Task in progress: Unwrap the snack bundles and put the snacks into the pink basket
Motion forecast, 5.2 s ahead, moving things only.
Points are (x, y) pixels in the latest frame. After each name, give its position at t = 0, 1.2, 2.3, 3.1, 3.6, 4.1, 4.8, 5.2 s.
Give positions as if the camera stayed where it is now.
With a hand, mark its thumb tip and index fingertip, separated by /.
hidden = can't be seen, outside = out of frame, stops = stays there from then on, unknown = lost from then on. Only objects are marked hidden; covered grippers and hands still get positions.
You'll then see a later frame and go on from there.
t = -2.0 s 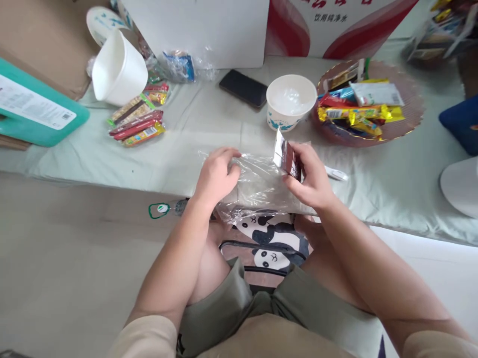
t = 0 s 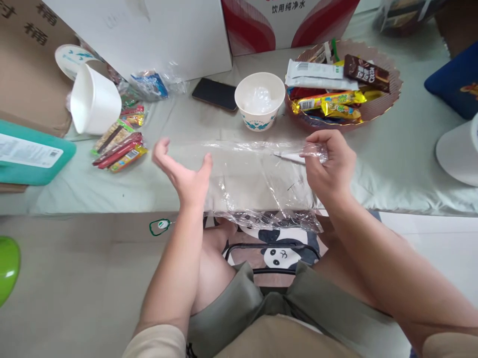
clear plastic wrap sheet: (263, 184) (262, 175) (268, 177) (273, 169) (260, 163) (261, 207) (256, 173) (264, 169)
left hand: (208, 159)/(184, 146) (217, 154)/(204, 149) (210, 158)/(203, 158) (212, 157)/(215, 151) (205, 170)/(206, 139) (226, 185)/(239, 160) (244, 157)/(242, 158) (238, 151)/(234, 155)
right hand: (306, 147)/(305, 144) (295, 148)/(307, 148) (308, 151)/(322, 146) (342, 131)/(319, 147) (309, 163)/(305, 146) (272, 177)/(274, 160) (268, 166)/(276, 165) (277, 162)/(283, 162)

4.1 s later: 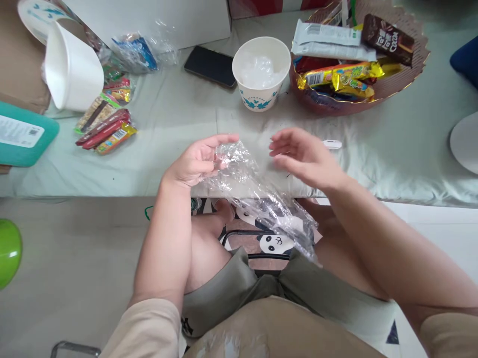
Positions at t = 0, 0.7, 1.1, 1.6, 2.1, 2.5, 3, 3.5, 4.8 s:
clear plastic wrap sheet: (258, 194) (253, 157) (262, 153) (258, 156) (254, 163) (251, 161) (253, 161) (248, 153) (243, 142)
left hand: (221, 169)/(235, 142) (240, 138)/(239, 141) (234, 131)/(229, 137) (232, 135)/(222, 129) (230, 142)/(226, 133) (216, 134)/(219, 139) (229, 143)/(231, 144) (206, 112)/(217, 129) (233, 149)/(226, 121)
right hand: (270, 161)/(273, 143) (266, 150)/(275, 148) (276, 145)/(283, 145) (274, 149)/(279, 148) (269, 153)/(275, 151) (268, 154)/(274, 153) (271, 154)/(276, 153) (270, 152)/(275, 150) (268, 146)/(269, 134)

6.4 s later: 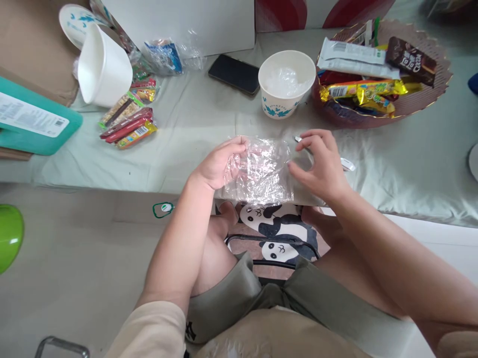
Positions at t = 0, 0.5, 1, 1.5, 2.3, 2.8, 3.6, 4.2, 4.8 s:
clear plastic wrap sheet: (259, 171) (263, 181) (276, 155) (279, 161) (279, 170) (285, 157) (280, 154) (250, 97) hidden
left hand: (249, 148)/(244, 149) (260, 159)/(260, 155) (264, 158)/(262, 154) (245, 143)/(246, 145) (271, 156)/(266, 126) (287, 168)/(283, 155) (276, 165)/(269, 136) (244, 116)/(235, 117) (291, 52)/(277, 48)
right hand: (290, 163)/(293, 155) (280, 182)/(277, 160) (283, 160)/(283, 155) (305, 147)/(303, 149) (274, 178)/(277, 177) (282, 164)/(285, 159) (276, 166)/(279, 155) (305, 138)/(304, 138) (303, 133)/(301, 130)

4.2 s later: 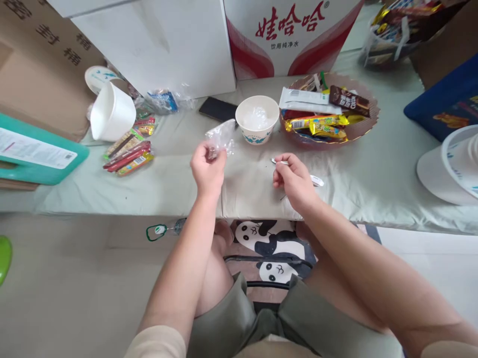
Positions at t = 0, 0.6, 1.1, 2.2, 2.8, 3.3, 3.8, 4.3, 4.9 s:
clear plastic wrap sheet: (221, 137) hidden hidden hidden hidden hidden hidden (254, 120) (254, 120)
white utility knife: (311, 178) (311, 178) (311, 178) (311, 178) (311, 178) (311, 178) (311, 178) (311, 178) (289, 168)
red and yellow snack stick bundle: (130, 159) (130, 159) (130, 159) (130, 159) (132, 167) (140, 167) (211, 188) (229, 181) (237, 177)
green-edged snack bundle: (122, 145) (122, 145) (122, 145) (122, 145) (121, 155) (130, 155) (199, 172) (219, 161) (209, 163)
left hand: (224, 148)/(217, 149) (261, 96)/(249, 95) (273, 103)/(263, 100) (116, 177)/(131, 160) (118, 190)/(130, 174) (114, 189)/(123, 181) (180, 167)/(182, 166) (221, 188)/(220, 178) (230, 170)/(245, 170)
right hand: (274, 162)/(275, 162) (272, 159)/(270, 156) (267, 151)/(267, 151) (165, 184)/(158, 173) (129, 178)/(121, 163) (147, 179)/(127, 155) (209, 199)/(202, 171) (254, 175)/(250, 164) (290, 172)/(292, 171)

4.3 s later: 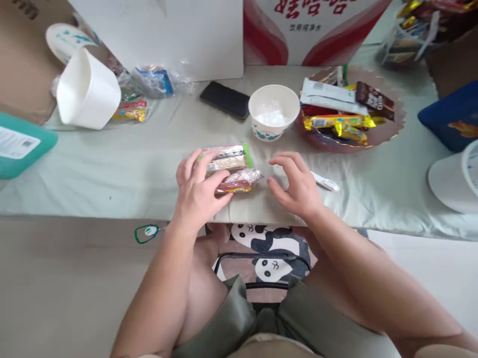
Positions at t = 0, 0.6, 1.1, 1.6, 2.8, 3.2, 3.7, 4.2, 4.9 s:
white utility knife: (321, 180) (302, 169) (292, 172) (278, 187) (283, 192) (278, 202) (276, 184) (328, 162) (328, 162)
red and yellow snack stick bundle: (238, 181) (255, 180) (257, 176) (255, 181) (259, 176) (241, 166) (215, 162) (269, 187) (259, 179)
left hand: (228, 189)/(230, 179) (255, 174)/(264, 173) (248, 168)/(259, 167) (262, 183)/(252, 161) (266, 196)/(257, 162) (261, 184)/(239, 152) (222, 168)/(196, 142) (277, 183)/(258, 171) (222, 166)/(217, 181)
right hand: (270, 178)/(267, 165) (306, 174)/(307, 173) (269, 195)/(281, 178) (263, 198)/(270, 198) (269, 179)/(273, 197) (263, 193)/(269, 209) (271, 191)/(271, 196) (289, 184)/(283, 175) (307, 187)/(293, 178)

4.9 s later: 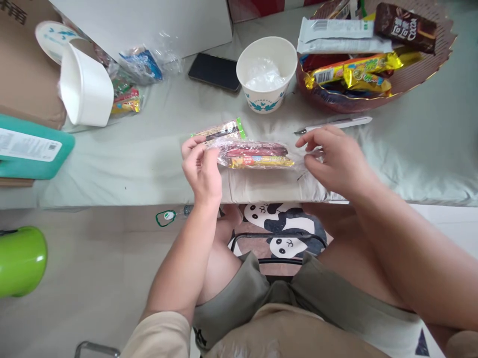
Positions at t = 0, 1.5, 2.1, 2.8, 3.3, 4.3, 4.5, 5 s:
red and yellow snack stick bundle: (256, 156) (267, 164) (273, 166) (267, 167) (266, 163) (273, 170) (273, 170) (264, 172)
left hand: (213, 146)/(210, 162) (220, 136)/(227, 134) (230, 150)/(232, 149) (238, 162)/(239, 159) (226, 153)/(232, 158) (241, 237)/(231, 248) (242, 202)/(237, 214) (226, 147)/(223, 139)
right hand: (309, 158)/(293, 150) (274, 173)/(267, 156) (286, 160)/(280, 162) (291, 162)/(285, 154) (295, 153)/(284, 148) (301, 208)/(305, 214) (306, 175)/(302, 163) (268, 184)/(258, 159)

